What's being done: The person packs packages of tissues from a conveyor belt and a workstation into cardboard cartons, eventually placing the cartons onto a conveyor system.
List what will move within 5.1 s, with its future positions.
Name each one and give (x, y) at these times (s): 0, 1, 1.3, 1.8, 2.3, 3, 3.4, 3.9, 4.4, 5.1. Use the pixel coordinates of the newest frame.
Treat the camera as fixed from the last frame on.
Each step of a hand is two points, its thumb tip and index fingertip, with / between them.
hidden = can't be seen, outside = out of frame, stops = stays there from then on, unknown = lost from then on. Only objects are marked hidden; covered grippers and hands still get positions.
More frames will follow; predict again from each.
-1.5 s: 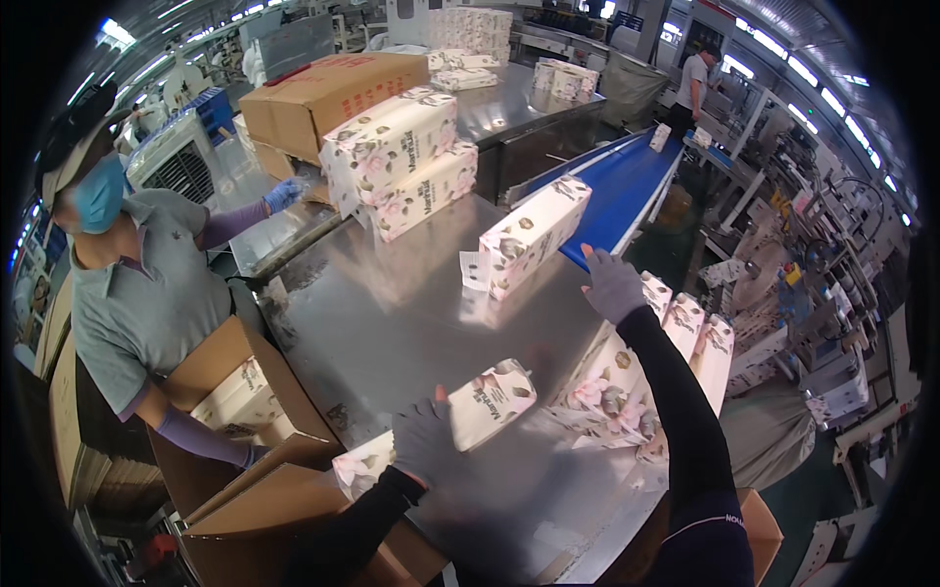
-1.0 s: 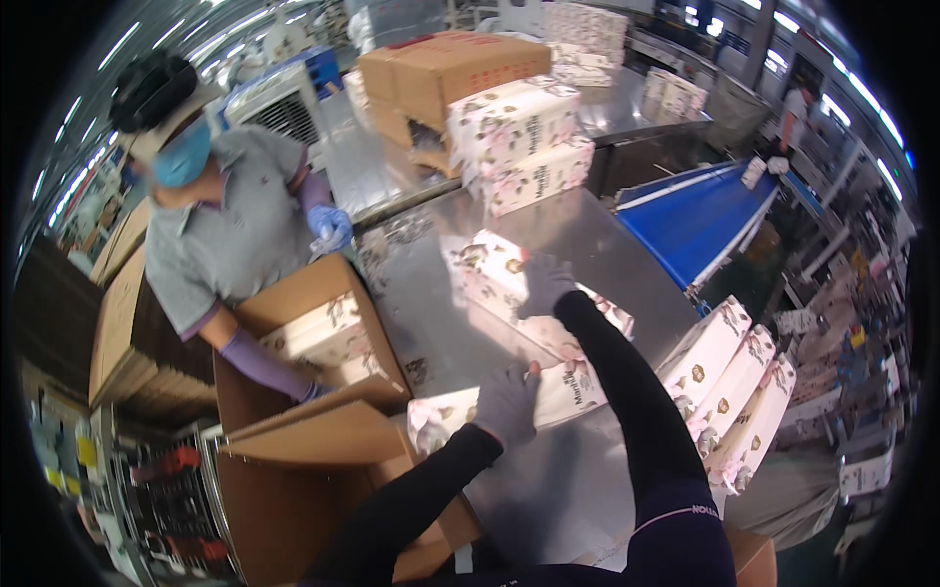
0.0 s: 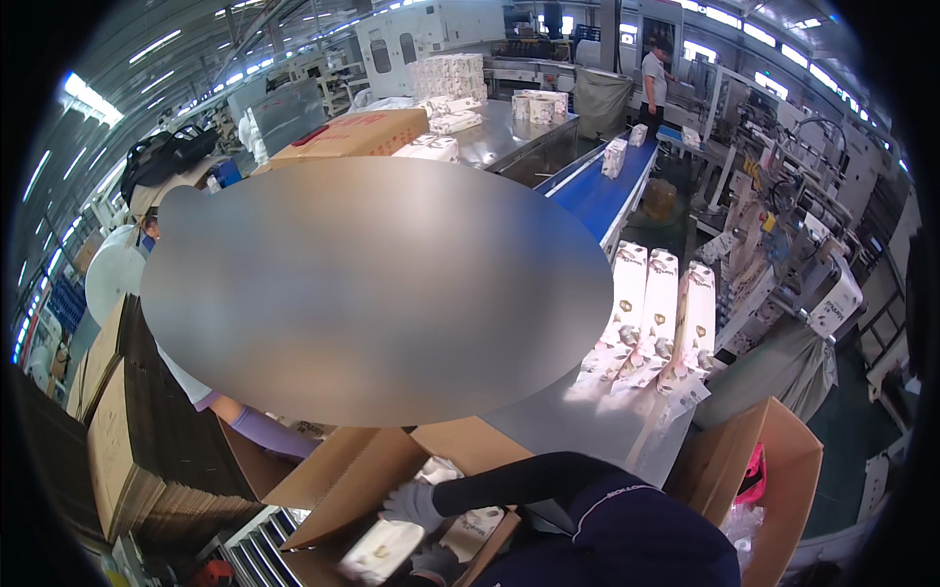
floral tissue pack: (399, 525) (433, 523) stops
left hand: (471, 568)/(444, 548) (462, 559)/(448, 534) (467, 542)/(447, 527) (394, 545)/(362, 513) (324, 575)/(331, 579) (352, 540)/(317, 512) (377, 558)/(360, 543) (381, 556)/(366, 539) (387, 557)/(370, 539) (344, 479)/(312, 472)
right hand: (422, 526)/(378, 514) (613, 472)/(636, 451) (612, 467)/(633, 446) stops

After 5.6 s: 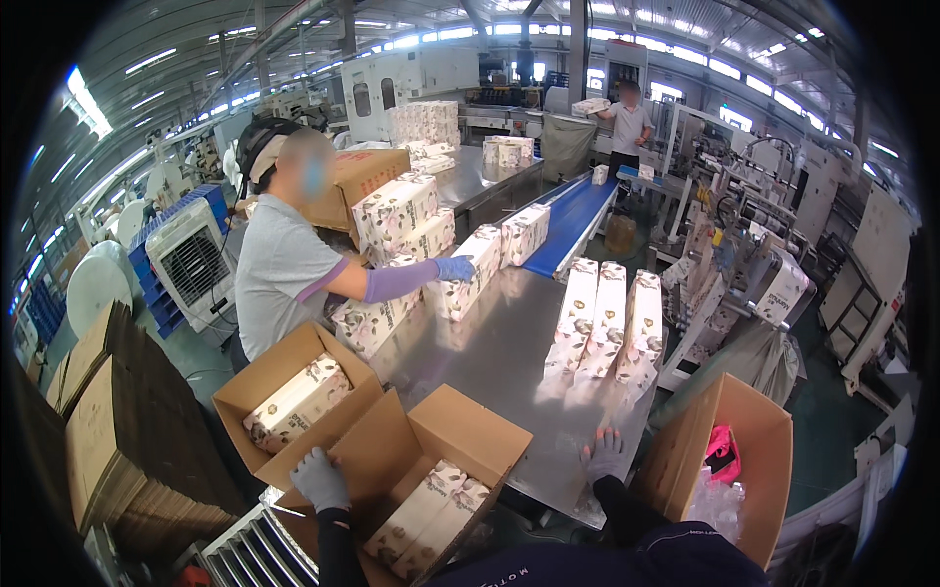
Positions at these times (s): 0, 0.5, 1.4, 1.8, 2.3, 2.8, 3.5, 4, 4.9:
left hand: (337, 461)/(321, 459) (338, 462)/(323, 458) (337, 463)/(320, 460) (334, 464)/(317, 459) (335, 466)/(314, 461) (332, 473)/(309, 465) (333, 470)/(311, 463) (334, 465)/(315, 459) (518, 430)/(511, 402)
right hand: (585, 451)/(602, 431) (588, 452)/(604, 432) (589, 452)/(605, 431) (589, 454)/(606, 433) (584, 408)/(597, 378) (595, 326)/(613, 310) (646, 320)/(664, 302) (706, 502)/(711, 509) (660, 414)/(656, 420)

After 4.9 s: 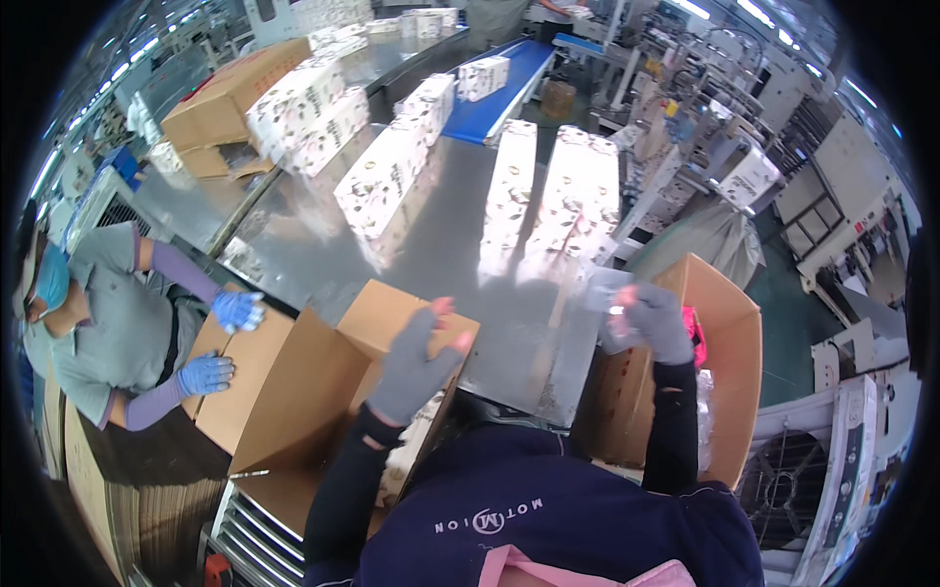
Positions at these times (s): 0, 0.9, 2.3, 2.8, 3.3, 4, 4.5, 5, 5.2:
floral tissue pack: (508, 191) (508, 191) (508, 191) (437, 211) (458, 190) (519, 191) stops
floral tissue pack: (382, 176) (382, 176) (382, 176) (336, 151) (328, 327) (408, 428) (398, 428) (383, 436) (381, 431)
floral tissue pack: (482, 78) (482, 78) (482, 78) (482, 78) (482, 78) (454, 118) (389, 184) (399, 226) (389, 238)
small white label slip: (602, 293) (452, 277) (395, 386) (395, 386) hidden hidden hidden hidden hidden
left hand: (459, 340)/(446, 305) (373, 435)/(377, 432) (358, 252)/(321, 220) (332, 209)/(304, 194) (343, 444)/(291, 405) (405, 479)/(384, 451) (414, 490)/(384, 456) (412, 478)/(381, 439) (412, 475)/(381, 437)
right hand: (629, 306)/(624, 312) (490, 265)/(483, 259) (536, 186)/(518, 165) (469, 228)/(449, 185) (498, 199)/(482, 158) (510, 141)/(487, 136) (412, 195)/(396, 154) (423, 265)/(413, 229) (422, 285)/(401, 243)

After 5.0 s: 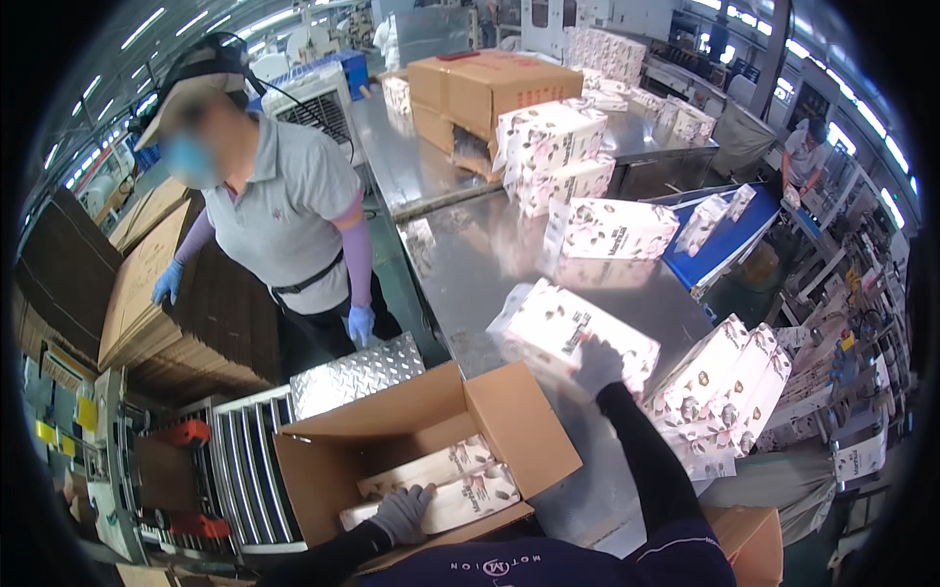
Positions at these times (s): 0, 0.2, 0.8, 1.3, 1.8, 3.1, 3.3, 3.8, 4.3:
floral tissue pack: (438, 503) (440, 498) (430, 492) (422, 507) (456, 489) (456, 489) (456, 489) hidden hidden
floral tissue pack: (580, 335) (566, 341) (610, 312) (399, 435) (413, 434) hidden hidden hidden hidden
floral tissue pack: (702, 223) (702, 223) (702, 223) (702, 223) (702, 223) (407, 417) (408, 459) (402, 468) (397, 476)
floral tissue pack: (740, 203) (740, 203) (740, 203) (740, 203) (740, 203) (651, 276) (624, 296) (413, 479) (348, 452)
left hand: (426, 533)/(428, 487) (427, 530)/(429, 485) (425, 522)/(425, 478) (433, 520)/(438, 484) (425, 532)/(422, 481) (350, 471)/(327, 425) (391, 492)/(391, 445) (375, 493)/(322, 400) (369, 459)/(380, 425)
right hand: (572, 373)/(586, 336) (560, 391)/(569, 342) (627, 322)/(647, 280) (453, 442)/(418, 427) (603, 307)/(625, 276) (660, 298)/(667, 292) (627, 372)/(621, 364) (477, 480)/(471, 422) (478, 495)/(446, 453)

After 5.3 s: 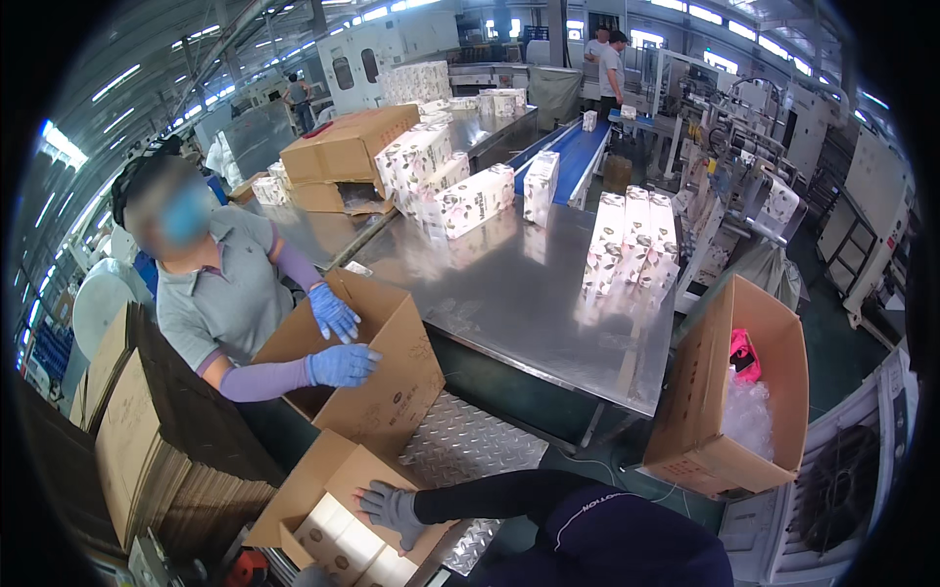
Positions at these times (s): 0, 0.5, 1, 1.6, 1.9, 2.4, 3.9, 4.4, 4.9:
brown cardboard carton: (350, 521) (361, 508) (396, 525) (345, 537) (293, 572) outside hidden hidden hidden
brown cardboard carton: outside outside outside outside outside outside (503, 469) (460, 458) (495, 441)
left hand: (335, 569)/(321, 565) (287, 516)/(279, 513) (334, 565)/(311, 558) (288, 545)/(277, 535) (243, 581)/(236, 576) (286, 585)/outside (433, 556)/(410, 532) (341, 505)/(314, 497) (450, 438)/(419, 441)
right hand: (400, 546)/(362, 499) (384, 523)/(359, 493) (401, 467)/(399, 444) (365, 504)/(370, 486) (291, 543)/(293, 516) (265, 553)/(273, 547) (476, 368)/(468, 332) (479, 381)/(499, 325) (580, 435)/(527, 410)

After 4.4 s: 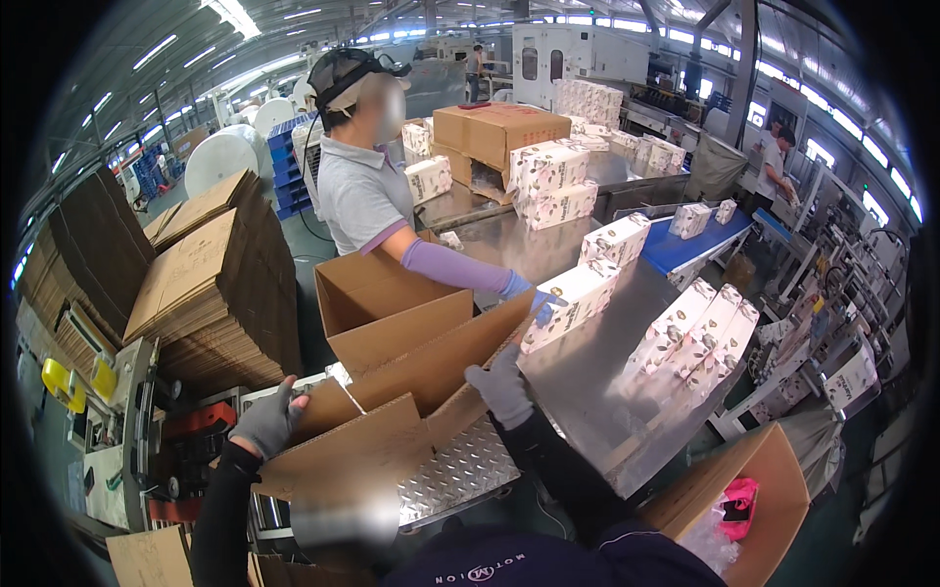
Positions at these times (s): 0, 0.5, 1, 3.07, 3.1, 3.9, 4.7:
brown cardboard carton: (397, 411) (429, 412) (437, 435) (402, 420) (401, 421) (448, 397) (439, 396)
left hand: (299, 399)/(287, 385) (420, 407)/(396, 395) (470, 380)/(456, 365) (313, 457)/(306, 453) (318, 454)/(311, 449) (366, 423)/(356, 413) (372, 431)/(352, 418)
right hand: (465, 373)/(514, 338) (516, 466)/(493, 422) (524, 393)/(530, 372) (479, 426)/(485, 422) (478, 420)/(484, 416) (577, 426)/(590, 404) (586, 430)/(596, 408)

